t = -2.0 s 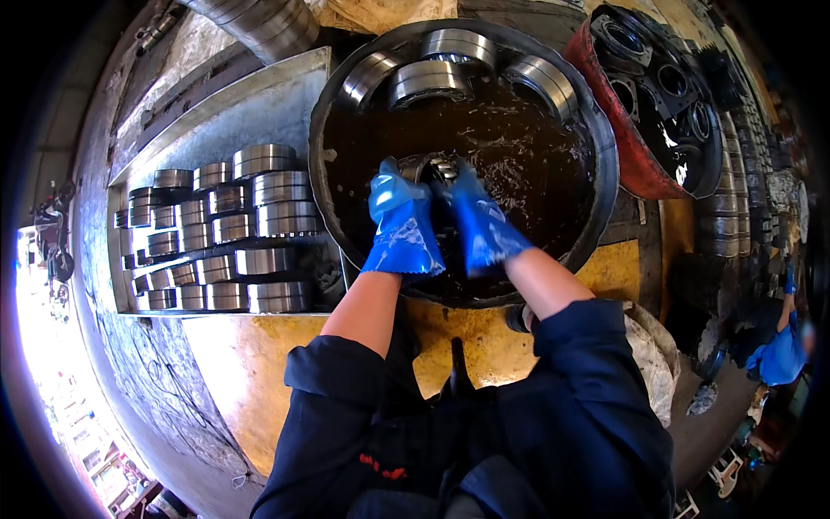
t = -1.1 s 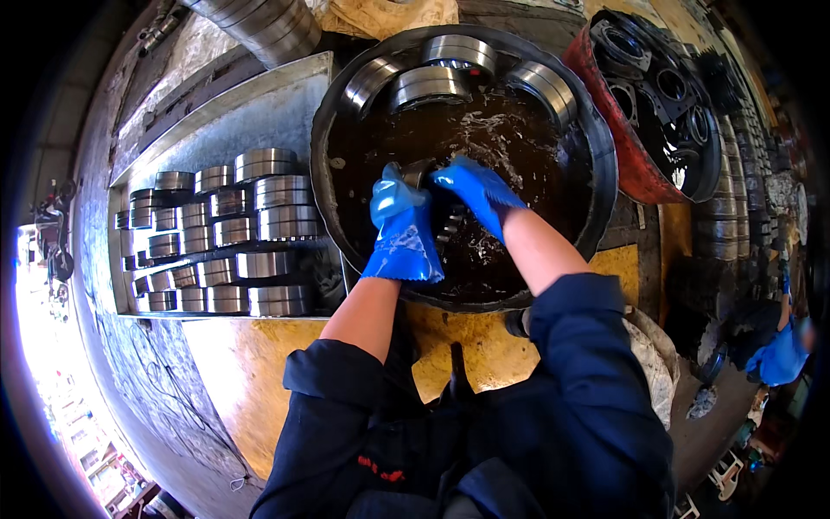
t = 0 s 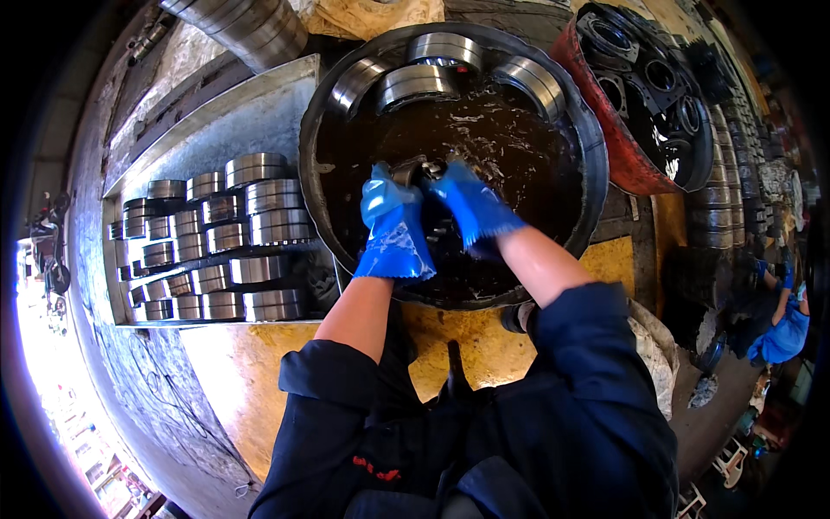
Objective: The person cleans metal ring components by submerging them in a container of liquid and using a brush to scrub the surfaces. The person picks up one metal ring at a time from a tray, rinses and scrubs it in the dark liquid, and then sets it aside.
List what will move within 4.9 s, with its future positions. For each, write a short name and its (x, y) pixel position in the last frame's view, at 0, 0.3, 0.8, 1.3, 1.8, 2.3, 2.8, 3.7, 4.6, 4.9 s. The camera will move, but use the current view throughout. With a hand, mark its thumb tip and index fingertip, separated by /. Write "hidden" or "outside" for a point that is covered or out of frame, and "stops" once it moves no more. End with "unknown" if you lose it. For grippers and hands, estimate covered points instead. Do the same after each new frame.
steel roller bearing: (421, 192) (419, 193) (421, 191) (416, 194) (419, 194) (417, 194) (413, 193) (423, 188) (412, 199) (395, 202)
left hand: (408, 189)/(384, 167) (402, 194)/(381, 173) (409, 191)/(387, 169) (402, 191)/(380, 171) (406, 184)/(381, 166) (405, 189)/(378, 170) (397, 192)/(373, 170) (412, 189)/(386, 169) (395, 187)/(376, 159) (375, 192)/(363, 157)
right hand: (423, 183)/(436, 163) (413, 201)/(437, 178) (424, 186)/(444, 164) (410, 187)/(419, 162) (413, 186)/(413, 170) (422, 181)/(439, 165) (415, 205)/(442, 178) (426, 190)/(458, 166) (430, 261)/(446, 254) (429, 269)/(441, 261)

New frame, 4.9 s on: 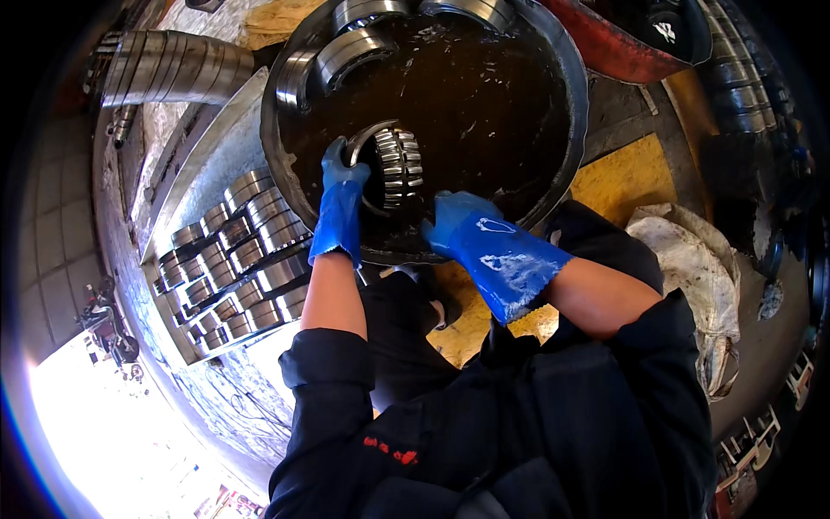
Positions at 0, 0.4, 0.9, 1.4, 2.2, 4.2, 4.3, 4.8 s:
left hand: (362, 165)/(341, 137) (365, 173)/(346, 134) (368, 167)/(352, 128) (371, 158)/(353, 136) (367, 156)/(350, 135) (374, 153)/(355, 134) stops
right hand: (423, 224)/(439, 212) (427, 223)/(442, 214) (413, 175)/(445, 147) (391, 145)/(423, 123) (385, 165)/(401, 125) (394, 155)/(400, 136) (392, 143)/(387, 130) (396, 190)/(449, 157)

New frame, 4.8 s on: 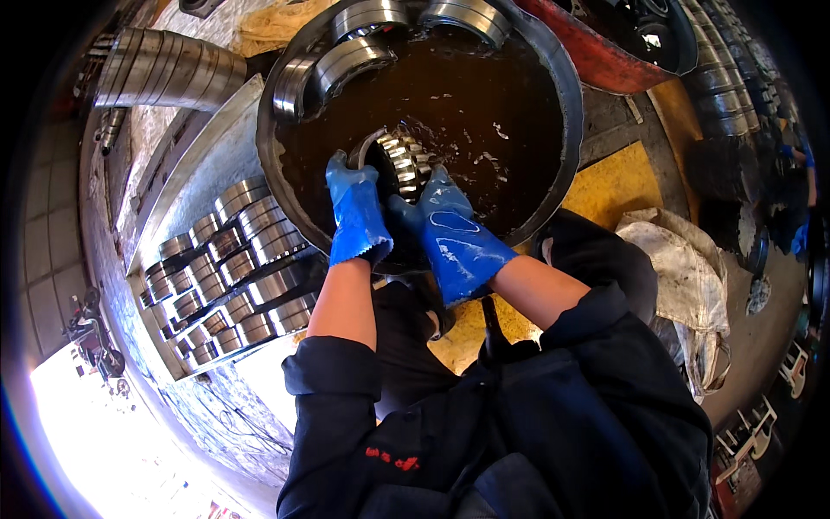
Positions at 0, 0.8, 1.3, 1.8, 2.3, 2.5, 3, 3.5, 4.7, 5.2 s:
steel roller bearing: (393, 169) (392, 169) (398, 173) (416, 181) (425, 173) (414, 180) (418, 208) (434, 141) (430, 151) (427, 198)
left hand: (370, 170)/(347, 154) (375, 165)/(350, 151) (379, 174)/(351, 143) (402, 163)/(391, 164) (413, 173)/(412, 163) (399, 179)/(413, 181) (387, 194)/(404, 163) (437, 160)/(428, 154) (429, 155)/(421, 160) (408, 172)/(415, 149)
right hand: (391, 202)/(443, 169) (408, 197)/(428, 186) (442, 197)/(449, 189) (442, 211)/(440, 201) (418, 184)/(415, 176) (407, 189)/(400, 178) (413, 192)/(412, 174) (444, 180)/(446, 158) (437, 181)/(435, 167) (430, 203)/(432, 185)

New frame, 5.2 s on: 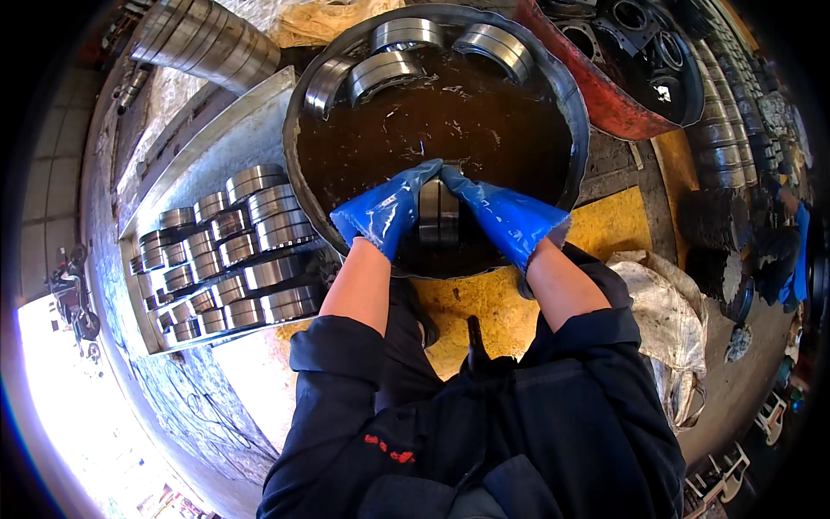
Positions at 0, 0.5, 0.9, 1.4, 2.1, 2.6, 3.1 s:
steel roller bearing: (438, 210) (433, 158) (439, 177) (431, 189) (446, 161) (426, 187) (431, 203)
left hand: (425, 183)/(435, 163) (441, 153)/(434, 154) (440, 176)/(430, 186) (411, 165)/(428, 166) (366, 151)/(399, 139) (366, 165)/(399, 163) (394, 187)/(427, 179)
right hand: (442, 214)/(444, 199) (434, 186)/(444, 172) (441, 208)/(445, 193) (415, 199)/(419, 194) (409, 208)/(431, 195) (406, 219)/(422, 213) (420, 234)/(434, 211)

